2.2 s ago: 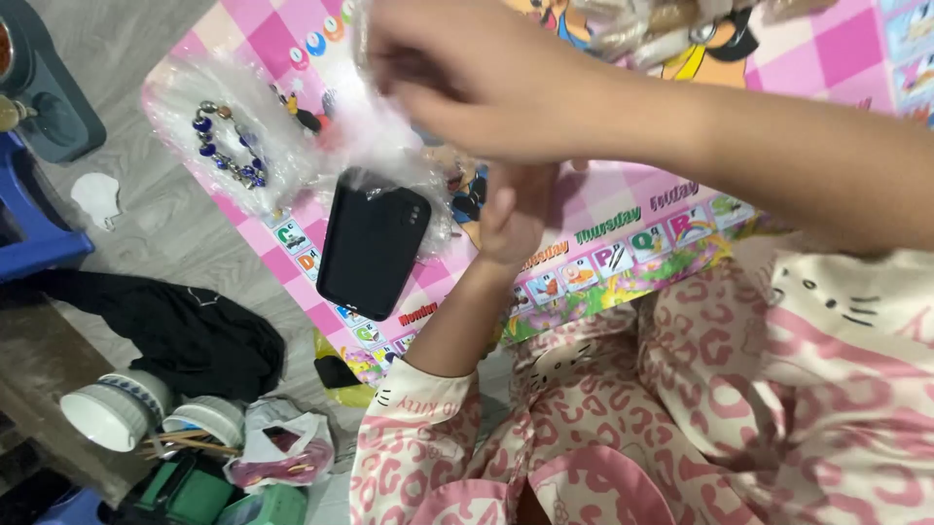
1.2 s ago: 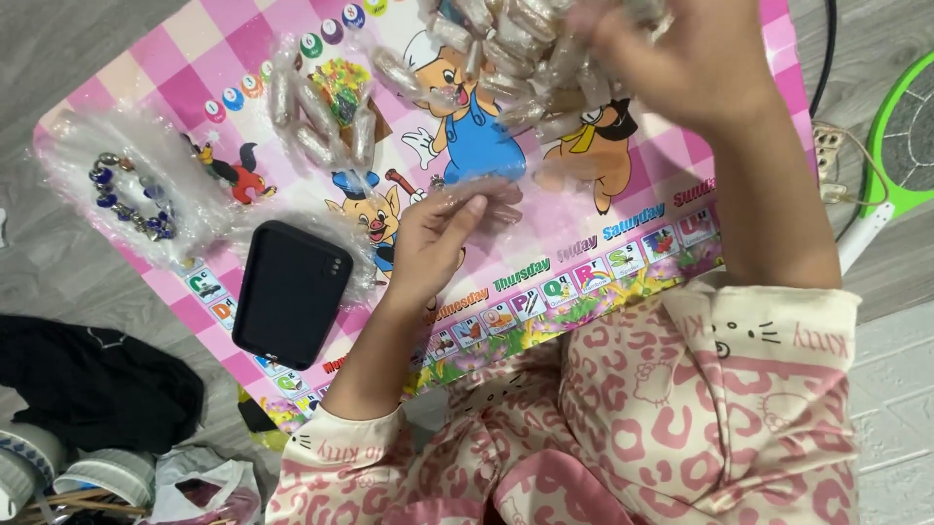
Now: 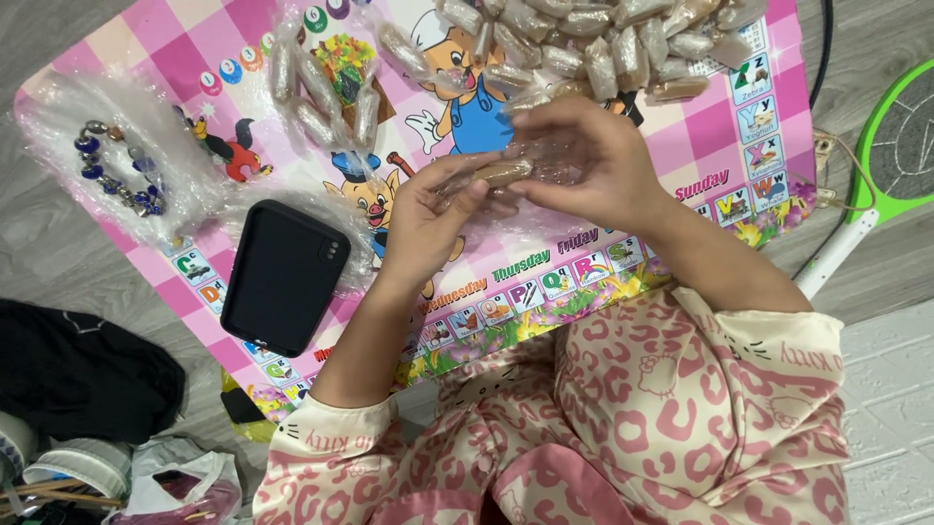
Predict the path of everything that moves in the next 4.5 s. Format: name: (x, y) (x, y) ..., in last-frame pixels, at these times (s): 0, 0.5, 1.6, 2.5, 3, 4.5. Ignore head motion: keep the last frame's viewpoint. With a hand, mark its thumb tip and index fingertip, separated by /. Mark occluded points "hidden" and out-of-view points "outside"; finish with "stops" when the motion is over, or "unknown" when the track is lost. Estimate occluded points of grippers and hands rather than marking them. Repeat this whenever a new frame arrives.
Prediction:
clear plastic wrapper sheet: (511, 175) (498, 180) (504, 189) (496, 186) (496, 177) (499, 195)
brown candy piece: (501, 174) (502, 173) (503, 181) (493, 183) (493, 178) (495, 196)
left hand: (482, 185)/(497, 156) (499, 203)/(492, 149) (498, 204)/(489, 168) (495, 200)/(498, 167) (499, 199)/(497, 159) (519, 235)/(510, 176)
right hand: (523, 190)/(525, 122) (520, 183)/(516, 190) (519, 189)/(551, 193) (530, 187)/(527, 189) (525, 184)/(520, 177) (521, 192)/(529, 190)

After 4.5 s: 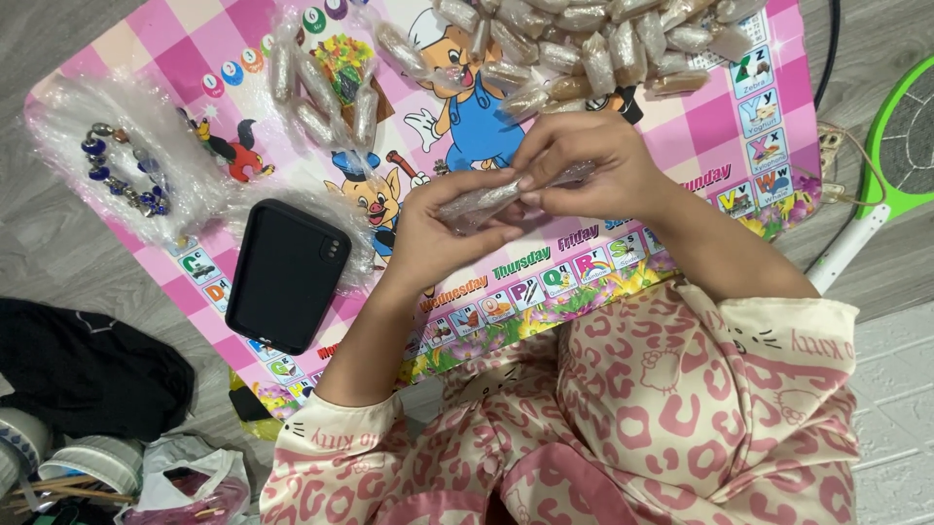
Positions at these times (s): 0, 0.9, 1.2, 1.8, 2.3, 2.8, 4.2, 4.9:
clear plastic wrapper sheet: (499, 195) (495, 194) (506, 192) (495, 191) (499, 191) (470, 191) (510, 206) (515, 210)
brown candy piece: (495, 197) (490, 194) (503, 192) (492, 191) (496, 191) (473, 191) (505, 209) (512, 210)
left hand: (520, 236)/(510, 177) (467, 197)/(481, 191) (496, 211)/(497, 189) (493, 200)/(509, 192) (498, 205)/(506, 200) (494, 208)/(493, 178) (521, 220)/(504, 195) (505, 215)/(522, 197)
right hand: (521, 192)/(529, 191) (482, 216)/(476, 174) (513, 182)/(538, 177) (511, 190)/(529, 204) (525, 170)/(531, 198) (513, 192)/(519, 205) (528, 197)/(528, 212) (532, 226)/(534, 196)

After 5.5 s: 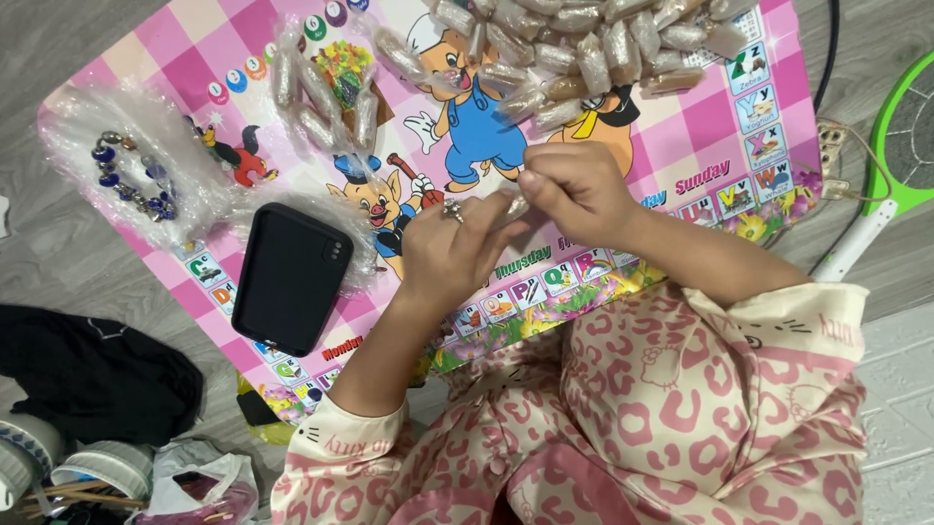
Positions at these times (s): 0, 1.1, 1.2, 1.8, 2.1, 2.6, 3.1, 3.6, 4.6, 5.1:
clear plastic wrapper sheet: (515, 207) (524, 229) (520, 229) (384, 123) (370, 120) (364, 103) stops
brown candy piece: (514, 209) hidden hidden (384, 123) (370, 120) (364, 103) stops
clear plastic wrapper sheet: hidden hidden hidden hidden hidden (291, 205) (302, 215) (476, 124) (418, 134) (460, 138)
brown candy piece: hidden hidden hidden hidden hidden hidden hidden hidden (521, 104) (559, 126)
left hand: (520, 225)/(509, 193) (512, 230)/(528, 243) (506, 233)/(522, 243) (507, 228)/(528, 189) (515, 228)/(531, 189) (515, 236)/(532, 218) (485, 196)/(505, 160) (448, 174)/(429, 128) (398, 180)/(387, 126) (424, 178)/(425, 126)
right hand: (528, 167)/(554, 210) (523, 252)/(533, 218) (517, 260)/(531, 224) (363, 100)/(348, 45) (368, 99)/(324, 70) (319, 219)/(332, 204) (357, 171)/(355, 146) (542, 90)/(559, 93) (532, 99)/(536, 74) (563, 117)/(592, 113)

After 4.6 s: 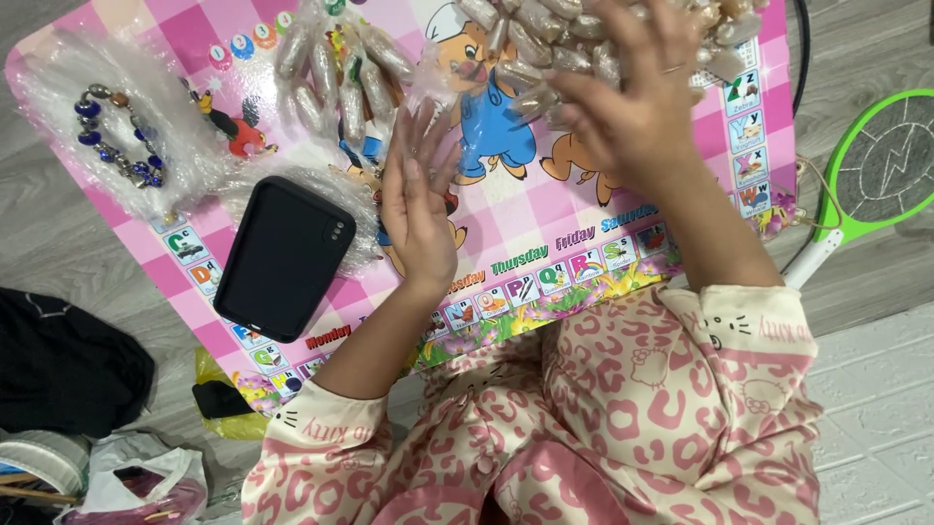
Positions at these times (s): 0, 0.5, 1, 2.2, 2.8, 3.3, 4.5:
clear plastic wrapper sheet: (438, 120) (478, 128) (496, 186) (511, 194) (505, 183) (510, 181) (517, 203)
brown candy piece: (537, 102) (580, 123) (503, 175) (504, 184) (520, 174) (519, 174) (506, 189)
left hand: (414, 162)/(407, 109) (440, 163)/(444, 114) (491, 195)/(498, 158) (513, 208)/(506, 180) (517, 207)/(503, 152) (507, 192)/(498, 158) (512, 206)/(514, 175)
right hand: (550, 99)/(553, 76) (583, 116)/(614, 112) (511, 182)/(508, 155) (525, 197)/(519, 186) (532, 192)/(527, 197) (523, 188)/(520, 206) (535, 200)/(535, 192)

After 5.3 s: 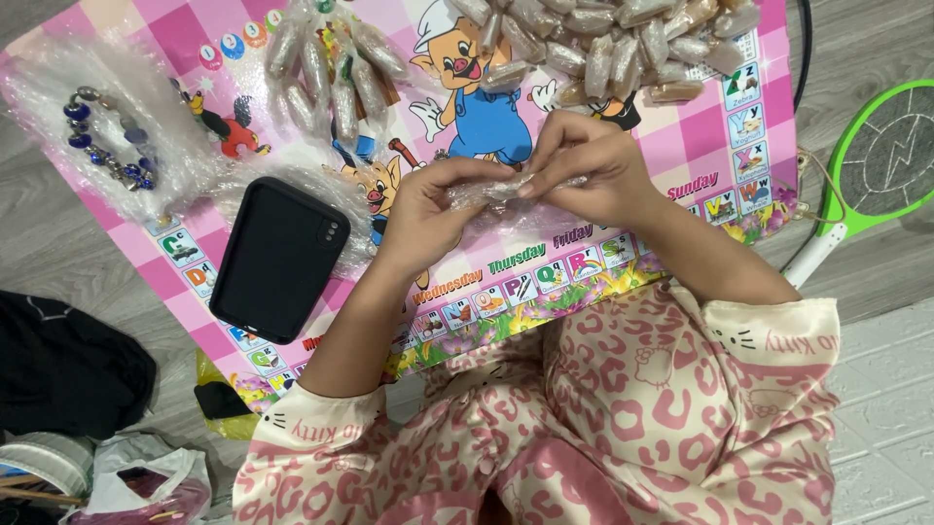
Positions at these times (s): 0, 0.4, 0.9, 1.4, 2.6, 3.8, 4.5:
clear plastic wrapper sheet: (504, 200) (493, 188) (519, 185) (499, 184) (507, 205) (497, 153) (510, 182)
brown candy piece: (505, 190) (504, 181) (504, 179) (502, 175) (497, 149) hidden hidden
left hand: (493, 195)/(503, 169) (508, 207)/(509, 165) (503, 199)/(499, 168) (507, 193)/(503, 166) (514, 215)/(507, 234) (478, 170)/(506, 152) (490, 190)/(501, 158)
right hand: (524, 192)/(527, 192) (526, 180)/(524, 191) (573, 177)/(518, 140) (516, 185)/(511, 160) (500, 170)/(490, 164) unknown

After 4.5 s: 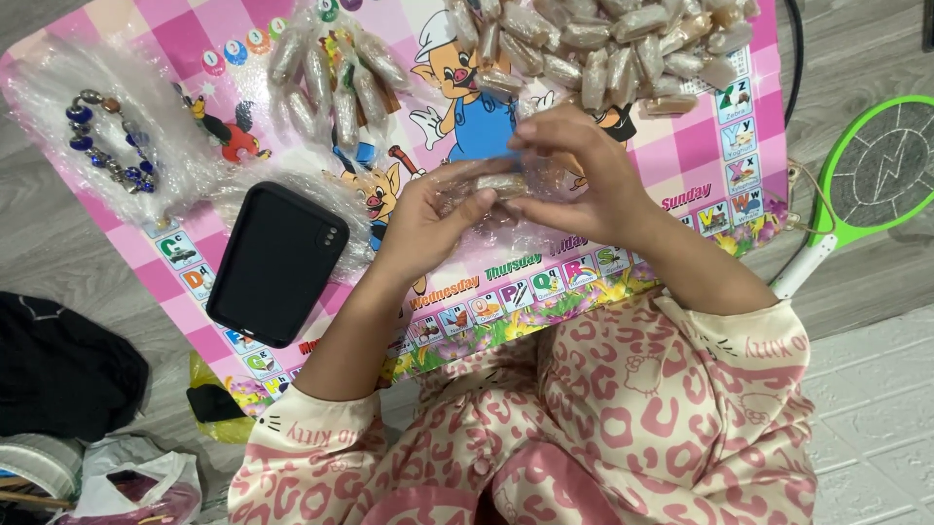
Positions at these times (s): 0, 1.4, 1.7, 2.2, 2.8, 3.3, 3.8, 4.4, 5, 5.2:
clear plastic wrapper sheet: (511, 187) (491, 176) (484, 174) (495, 181) (506, 183) (514, 193) (503, 187) (499, 184) stops
brown candy piece: (502, 184) (504, 167) (496, 162) (505, 168) (507, 173) (510, 185) (511, 180) (513, 179) (506, 175) (504, 173)
left hand: (491, 194)/(502, 163) (505, 181)/(498, 130) (500, 181)/(494, 141) (503, 187)/(490, 170) (502, 189)/(499, 159) (509, 205)/(505, 173) (498, 206)/(504, 171) (504, 206)/(509, 164) (511, 198)/(502, 158) (516, 197)/(507, 159)
right hand: (505, 197)/(514, 125) (525, 176)/(553, 192) (518, 178)/(548, 184) (525, 182)/(537, 183) (522, 188)/(519, 169) (535, 200)/(534, 196) (533, 182)/(522, 187) (529, 180)/(518, 191) (520, 189)/(517, 146) (520, 183)/(516, 159)

